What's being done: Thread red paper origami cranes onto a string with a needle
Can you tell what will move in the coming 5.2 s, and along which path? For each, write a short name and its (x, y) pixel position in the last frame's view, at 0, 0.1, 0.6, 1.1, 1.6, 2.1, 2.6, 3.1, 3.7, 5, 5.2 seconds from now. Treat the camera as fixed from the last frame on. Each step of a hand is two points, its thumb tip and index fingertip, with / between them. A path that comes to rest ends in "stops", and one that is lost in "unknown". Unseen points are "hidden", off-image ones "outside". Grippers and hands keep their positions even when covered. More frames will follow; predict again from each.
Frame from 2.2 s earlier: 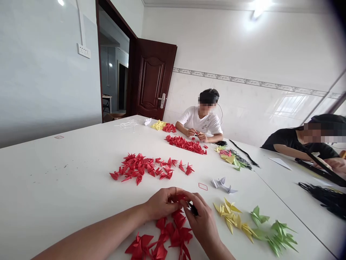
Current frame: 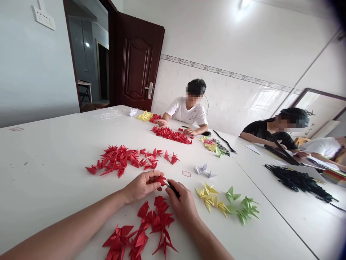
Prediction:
black needle tool: (173, 188) (174, 188) (177, 186) (176, 186) (176, 186) (176, 187) (176, 186) (177, 187) (171, 196) (175, 192) (176, 192)
red paper crane: (161, 181) (160, 181) (161, 180) (158, 176) (152, 162) (150, 168) (150, 168) (150, 168) (150, 168) hidden hidden
red paper crane: hidden hidden hidden hidden (161, 204) (160, 204) (158, 198) (156, 199) (158, 194) (162, 182) (163, 182)
left hand: (163, 183)/(165, 177) (163, 184)/(165, 177) (162, 183)/(164, 175) (161, 180)/(162, 172) (155, 172)/(152, 159) (162, 207)/(169, 199) (162, 204)/(166, 199) (163, 197)/(167, 191) (164, 189)/(163, 187) (162, 185)/(164, 174) (163, 186)/(164, 174)
right hand: (169, 188)/(165, 180) (170, 187)/(166, 180) (172, 184)/(170, 177) (171, 185)/(169, 178) (171, 185)/(169, 178) (171, 184)/(169, 178) (171, 185)/(169, 178) (170, 186)/(169, 178) (161, 195)/(159, 191) (165, 188)/(164, 188) (167, 187)/(165, 188)

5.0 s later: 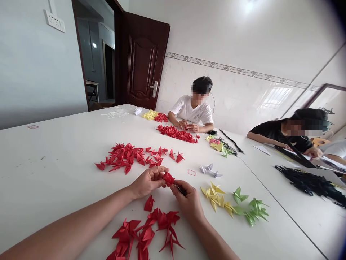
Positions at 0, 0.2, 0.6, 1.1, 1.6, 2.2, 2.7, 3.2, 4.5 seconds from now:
red paper crane: (168, 179) (168, 180) (169, 181) (167, 175) (168, 176) (168, 180) (167, 182) (162, 169) (156, 165)
red paper crane: hidden hidden hidden (159, 200) (159, 200) (159, 200) (159, 200) (159, 200) (160, 189)
left hand: (168, 182)/(170, 171) (168, 184)/(170, 172) (167, 182)/(168, 174) (166, 179)/(167, 171) (167, 180)/(169, 171) (169, 184)/(171, 178) (170, 184)/(171, 182) (163, 173)/(163, 166) (164, 187)/(168, 183)

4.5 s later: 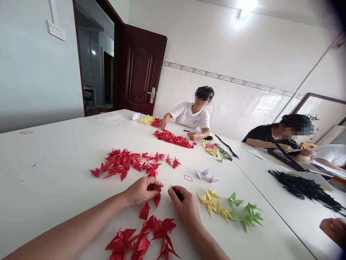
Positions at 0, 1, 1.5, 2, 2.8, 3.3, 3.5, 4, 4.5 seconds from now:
black needle tool: (177, 194) (176, 196) (172, 199) (171, 200) (175, 195) (180, 188) (179, 189) stops
red paper crane: (156, 196) (157, 186) (158, 188) (159, 190) (151, 171) stops
red paper crane: hidden hidden hidden hidden (163, 225) (167, 219) (163, 220) (160, 217) (163, 209)
left hand: (160, 194)/(164, 189) (156, 185)/(161, 178) (158, 188)/(162, 181) (159, 188)/(163, 182) (151, 174)/(151, 164) (163, 228)/(175, 215) (164, 227)/(174, 223) (162, 230)/(171, 224) (168, 206)/(166, 202)
right hand: (171, 189)/(170, 192) (168, 194)/(167, 192) (166, 196)/(163, 198) (165, 196)/(162, 198) (168, 191)/(167, 192) (175, 184)/(172, 189) (175, 185)/(171, 189) (173, 186)/(169, 189) (172, 187)/(169, 190)

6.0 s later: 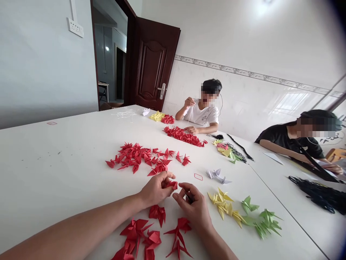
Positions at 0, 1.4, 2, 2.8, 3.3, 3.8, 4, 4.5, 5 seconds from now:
black needle tool: (188, 196) (183, 194) (190, 188) (190, 185) (189, 184) (190, 185) (191, 186) (190, 186) (185, 193)
red paper crane: (172, 186) (172, 185) (163, 164) stops
red paper crane: hidden (156, 207) (156, 207) (166, 200) (169, 198) (167, 193) (167, 184) (167, 185) (172, 191)
left hand: (177, 187)/(177, 179) (173, 191)/(179, 183) (166, 171)/(165, 161) (168, 211)/(176, 210) (171, 209)/(176, 206) (166, 202)/(173, 197) (172, 188)/(173, 186) (173, 179)/(169, 185) (170, 186)/(167, 184)
right hand: (176, 192)/(178, 188) (178, 191)/(174, 188) (184, 183)/(182, 183) (185, 181)/(182, 180) (184, 182)/(181, 181) (184, 182)/(180, 181) (184, 182)/(180, 181) (183, 182)/(180, 181) (179, 190)/(175, 186)

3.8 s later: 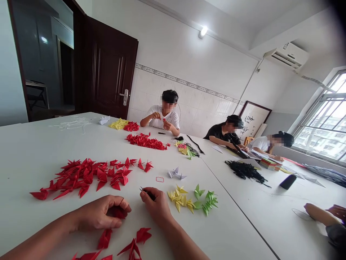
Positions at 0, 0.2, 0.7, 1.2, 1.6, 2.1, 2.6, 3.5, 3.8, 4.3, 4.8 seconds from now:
black needle tool: (149, 194) (150, 194) (148, 195) (143, 204) (144, 202) (147, 199) (145, 203) (142, 206) (141, 205) (145, 202) (148, 197)
red paper crane: (118, 212) (119, 201) (120, 203) (126, 207) (131, 207) (133, 206) (130, 199) (130, 200) (130, 201) (118, 184) (119, 186)
left hand: (120, 222)/(129, 214) (127, 204)/(130, 201) (128, 193)/(126, 201) (125, 202)/(123, 201) (127, 215)/(130, 207) (131, 211)/(135, 205) (130, 201)/(134, 194) (126, 203)/(135, 195) (127, 203)/(135, 195) (119, 188)/(121, 181) (132, 253)/(144, 224)
right hand: (142, 193)/(140, 193) (142, 193)/(139, 193) (141, 194)/(139, 193) (136, 203)/(133, 201) (138, 201)/(135, 198) (139, 197)/(138, 196) (139, 201)/(137, 203) (138, 204)/(134, 204) (138, 204)/(134, 205) (139, 201)/(138, 198) (142, 196)/(141, 194)

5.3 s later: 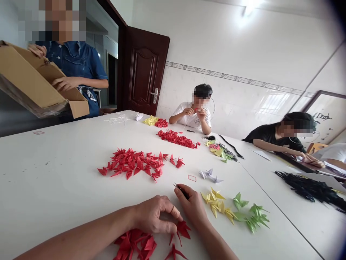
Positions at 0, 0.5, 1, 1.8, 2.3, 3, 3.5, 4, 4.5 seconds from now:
black needle tool: (182, 191) (181, 191) (180, 194) (178, 195) (179, 195) (181, 194) (183, 191) (182, 193) (178, 199)
red paper crane: (173, 230) (171, 204) (164, 184) (167, 190) (167, 188) (153, 175) hidden hidden hidden
red paper crane: (147, 216) (147, 216) (147, 216) (147, 216) (147, 216) (147, 216) (133, 205) (149, 194) (165, 198)
left hand: (173, 235)/(183, 221) (172, 209)/(178, 202) (165, 187)/(168, 180) (162, 197)/(173, 184) (164, 191)/(172, 182) (149, 174)/(156, 172) (147, 195)/(153, 184) (156, 184)/(163, 167) (164, 197)/(176, 187)
right hand: (177, 187)/(175, 185) (175, 188)/(174, 186) (174, 191)/(172, 189) (173, 193)/(169, 192) (173, 193)/(169, 193) (175, 193)/(174, 190) (178, 189)/(177, 187) (176, 191)/(176, 187) (168, 196)/(166, 195)

